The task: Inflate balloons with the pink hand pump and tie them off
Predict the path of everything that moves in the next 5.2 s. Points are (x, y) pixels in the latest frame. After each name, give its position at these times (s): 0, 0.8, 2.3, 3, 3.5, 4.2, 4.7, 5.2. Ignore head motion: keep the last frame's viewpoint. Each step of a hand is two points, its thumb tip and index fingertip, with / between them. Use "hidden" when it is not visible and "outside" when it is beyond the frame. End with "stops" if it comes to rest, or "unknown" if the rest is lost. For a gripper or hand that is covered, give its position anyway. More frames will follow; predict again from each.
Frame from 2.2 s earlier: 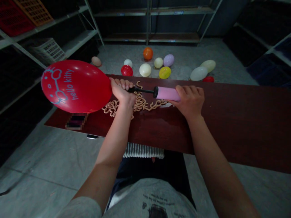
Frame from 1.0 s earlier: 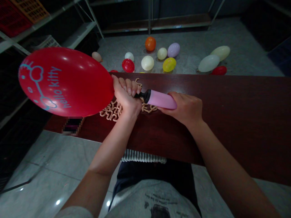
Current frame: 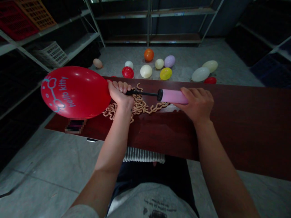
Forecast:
red Hello Kitty balloon: (76, 93) (77, 72) (65, 88) (71, 81) (74, 87) (65, 93) (75, 73) (73, 81)
pink hand pump: (171, 96) (160, 101) (166, 100) (159, 101) (163, 100) (166, 99) (158, 101) (157, 100)
left hand: (109, 79)/(116, 90) (120, 76)/(130, 90) (103, 74)/(113, 89) (115, 74)/(127, 91) (110, 76)/(121, 90) (98, 75)/(112, 89) (116, 72)/(129, 90) (113, 75)/(125, 91)
right hand: (174, 101)/(181, 91) (158, 110)/(165, 101) (165, 108)/(172, 99) (158, 110)/(164, 99) (164, 106)/(170, 96) (165, 106)/(173, 95) (156, 109)/(163, 100) (157, 108)/(164, 97)

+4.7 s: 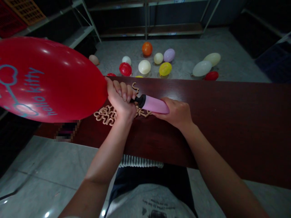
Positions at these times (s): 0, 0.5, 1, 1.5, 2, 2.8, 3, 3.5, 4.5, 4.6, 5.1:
red Hello Kitty balloon: (48, 79) (49, 88) (49, 97) (47, 97) (51, 81) (48, 92) (43, 99) (54, 97) (53, 95) (53, 94) (42, 101)
pink hand pump: (154, 105) (153, 104) (164, 100) (164, 102) (155, 105) (166, 101) (172, 100) (160, 102) (156, 102) (160, 102) (173, 98)
left hand: (103, 75)/(119, 94) (100, 77)/(115, 94) (92, 81)/(104, 94) (91, 79)/(103, 94) (112, 77)/(121, 95) (100, 80)/(109, 93) (93, 80)/(101, 94) (95, 78)/(107, 95) (104, 80)/(115, 93) (103, 80)/(114, 93) (90, 81)/(100, 92)
right hand: (152, 113)/(161, 102) (153, 111)/(161, 98) (166, 106)/(176, 93) (165, 106)/(175, 96) (156, 112)/(163, 102) (167, 108)/(177, 95) (173, 106)/(182, 93) (161, 110)/(170, 99) (157, 110)/(166, 97) (161, 109)/(169, 96) (176, 102)/(183, 92)

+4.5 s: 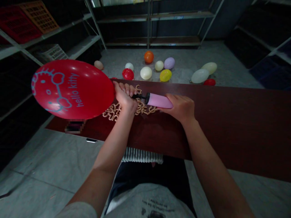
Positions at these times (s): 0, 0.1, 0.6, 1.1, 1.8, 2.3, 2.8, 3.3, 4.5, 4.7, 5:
red Hello Kitty balloon: (73, 90) (73, 89) (63, 94) (73, 92) (70, 80) (72, 93) (69, 94) (73, 85) outside (68, 7) (94, 24)
pink hand pump: (158, 101) (161, 100) (173, 97) (159, 101) (155, 100) (167, 100) (167, 100) (155, 102) (160, 99) (164, 96) (165, 94)
left hand: (114, 80)/(123, 92) (113, 80)/(121, 92) (102, 81)/(110, 90) (107, 80)/(115, 90) (106, 78)/(123, 90) (109, 81)/(117, 92) (106, 79)/(115, 92) (116, 77)/(125, 92) (91, 23)/(109, 53) (133, 41)/(140, 61) (143, 49)/(148, 66)
right hand: (158, 108)/(166, 97) (161, 107)/(169, 96) (175, 102)/(181, 94) (159, 108)/(168, 97) (156, 107)/(164, 96) (168, 106)/(176, 95) (167, 106)/(174, 98) (154, 108)/(161, 101) (157, 106)/(163, 99) (160, 102)/(166, 97) (162, 101)/(169, 97)

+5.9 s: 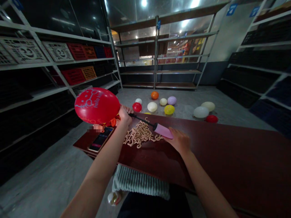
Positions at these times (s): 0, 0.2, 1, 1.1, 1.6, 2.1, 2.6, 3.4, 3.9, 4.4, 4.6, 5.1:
red Hello Kitty balloon: (97, 106) (101, 101) (118, 109) (115, 110) (89, 103) (119, 81) (116, 98) (81, 107) (116, 88) (118, 98) (106, 109) (85, 99)
pink hand pump: (162, 130) (166, 130) (164, 129) (164, 129) (163, 131) (170, 126) (166, 127) (162, 128) (167, 125) (164, 127) (162, 129) (162, 128)
left hand: (124, 103)/(125, 110) (127, 100)/(131, 108) (142, 110)/(145, 117) (139, 110)/(142, 117) (119, 103)/(122, 110) (146, 94)/(150, 103) (142, 103)/(147, 112) (113, 98)/(120, 107) (140, 100)/(142, 107) (143, 108)/(145, 114) (135, 109)/(137, 115) (119, 99)/(122, 107)

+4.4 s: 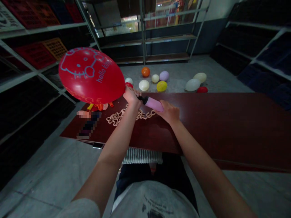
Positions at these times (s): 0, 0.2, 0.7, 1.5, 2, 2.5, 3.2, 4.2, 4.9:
red Hello Kitty balloon: (92, 76) (81, 92) (39, 81) (94, 80) (75, 92) (58, 63) (93, 69) (49, 52) (75, 67)
left hand: (129, 86)/(131, 92) (119, 88)/(123, 95) (93, 77)/(100, 86) (130, 82)/(134, 90) (110, 87)/(113, 96) (111, 68)/(118, 80) (132, 80)/(134, 88) (108, 64)/(117, 77) (126, 78)/(132, 89)

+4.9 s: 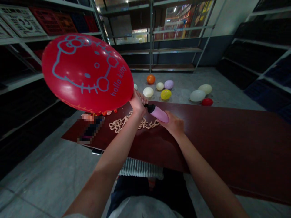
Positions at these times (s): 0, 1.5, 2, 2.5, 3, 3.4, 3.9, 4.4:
red Hello Kitty balloon: (88, 74) (99, 75) (75, 97) (42, 76) (112, 61) (95, 76) (72, 94) (55, 68)
pink hand pump: (159, 113) (164, 112) (157, 117) (160, 114) (166, 111) (159, 114) (155, 117) (160, 114)
left hand: (133, 87)/(139, 98) (140, 84)/(145, 97) (118, 93)/(122, 102) (106, 78)/(115, 91) (145, 80)/(150, 92) (133, 90)/(138, 100) (110, 91)/(115, 102) (111, 74)/(118, 88)

